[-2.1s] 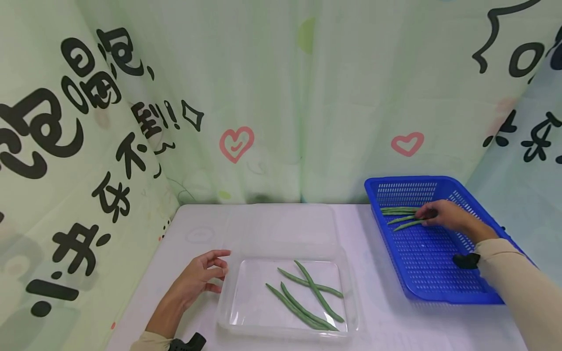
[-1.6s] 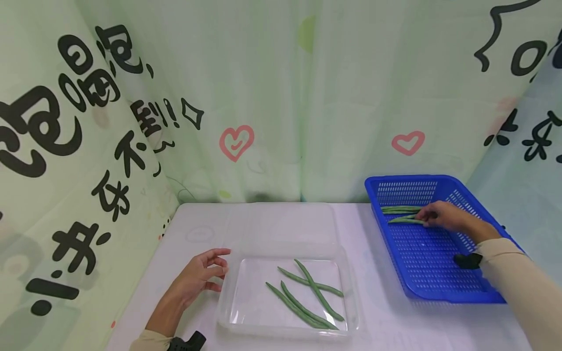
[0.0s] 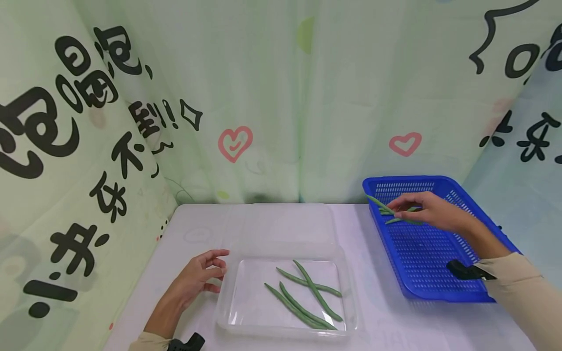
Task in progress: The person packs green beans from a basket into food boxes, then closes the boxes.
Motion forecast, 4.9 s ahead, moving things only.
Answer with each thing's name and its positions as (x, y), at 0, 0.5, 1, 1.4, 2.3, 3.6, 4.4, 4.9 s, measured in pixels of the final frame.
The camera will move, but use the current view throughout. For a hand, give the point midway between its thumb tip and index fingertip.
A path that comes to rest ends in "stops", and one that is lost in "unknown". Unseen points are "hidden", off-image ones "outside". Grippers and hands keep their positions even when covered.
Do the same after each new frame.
green bean: (393, 213) (370, 224) (344, 239) (326, 254) (303, 301) stops
right hand: (398, 212) (376, 224) (351, 239) (334, 254) (346, 239) (388, 212) (402, 212) (407, 216)

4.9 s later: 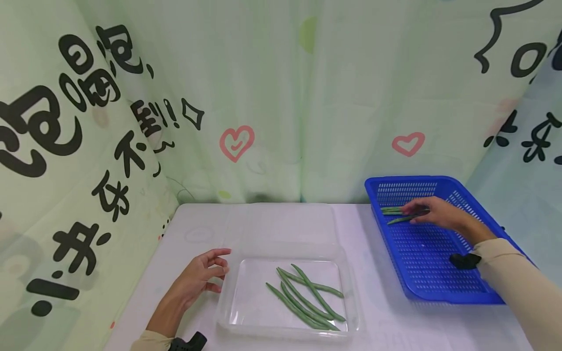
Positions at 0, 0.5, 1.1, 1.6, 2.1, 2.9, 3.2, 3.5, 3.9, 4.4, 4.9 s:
green bean: (411, 217) (413, 217) (419, 225) (419, 223) (411, 213) (391, 212) (378, 215) (368, 220) (350, 231) (332, 245) (315, 298)
right hand: (410, 216) (416, 217) (421, 224) (420, 223) (413, 214) (393, 214) (384, 217) (374, 222) (355, 232) (337, 247) (337, 235)

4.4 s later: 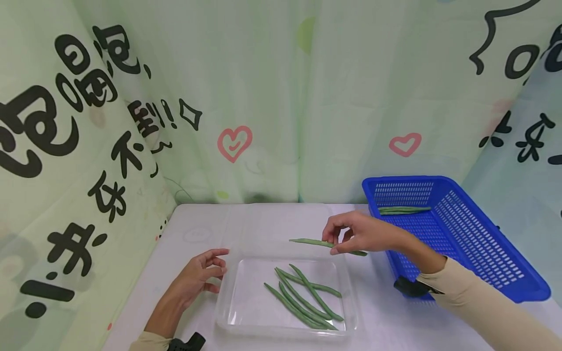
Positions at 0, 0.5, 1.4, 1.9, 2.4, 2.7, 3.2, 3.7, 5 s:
green bean: (329, 245) (313, 298) stops
right hand: (335, 246) (335, 235) (370, 215) (386, 204) (397, 205) (401, 205) (408, 211) (411, 214) (407, 206)

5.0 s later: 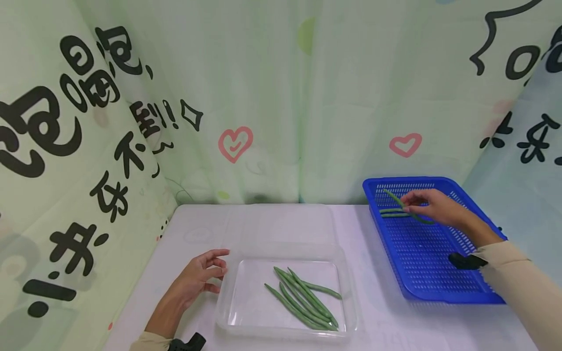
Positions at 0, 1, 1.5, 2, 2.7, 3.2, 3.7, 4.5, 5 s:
green bean: (407, 211) (380, 224) (354, 238) (294, 299) stops
right hand: (407, 207) (377, 217) (352, 234) (327, 249) (355, 223) (376, 207) (393, 206) (405, 215) (410, 221)

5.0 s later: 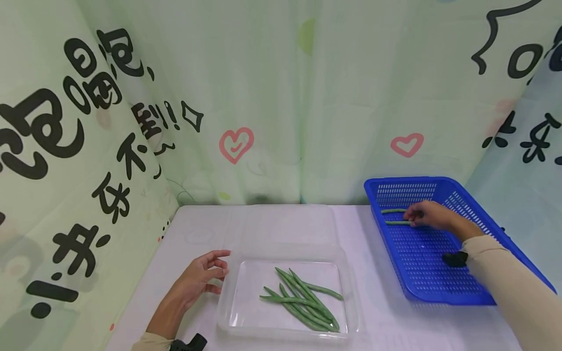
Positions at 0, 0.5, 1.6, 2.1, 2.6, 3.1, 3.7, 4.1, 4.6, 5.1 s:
green bean: (410, 222) (408, 220) (389, 216) (360, 229) (334, 243) (305, 295) stops
right hand: (412, 221) (411, 219) (393, 215) (365, 229) (340, 243) (334, 243) (372, 212) (385, 206) (397, 208) (406, 214)

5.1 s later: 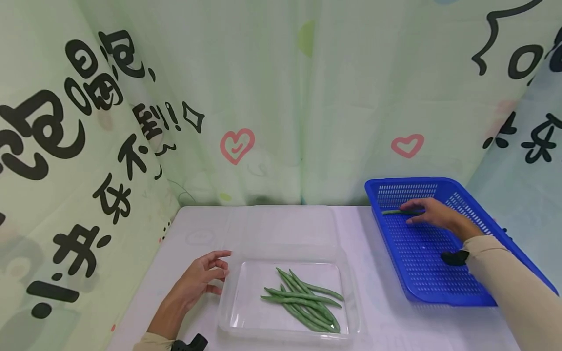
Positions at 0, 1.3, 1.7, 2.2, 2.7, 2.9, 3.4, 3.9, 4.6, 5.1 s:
green bean: (404, 212) (405, 217) (406, 214) (410, 207) (395, 206) (377, 212) (341, 239) (312, 267) (303, 297) (303, 297)
left hand: (239, 260) (238, 260) (238, 259) (239, 259) (239, 259) (239, 259) (239, 260) (239, 260) (237, 241) (240, 226)
right hand: (407, 214) (415, 218) (420, 217) (425, 212) (408, 212) (393, 218) (357, 241) (327, 265) (342, 216) (352, 219)

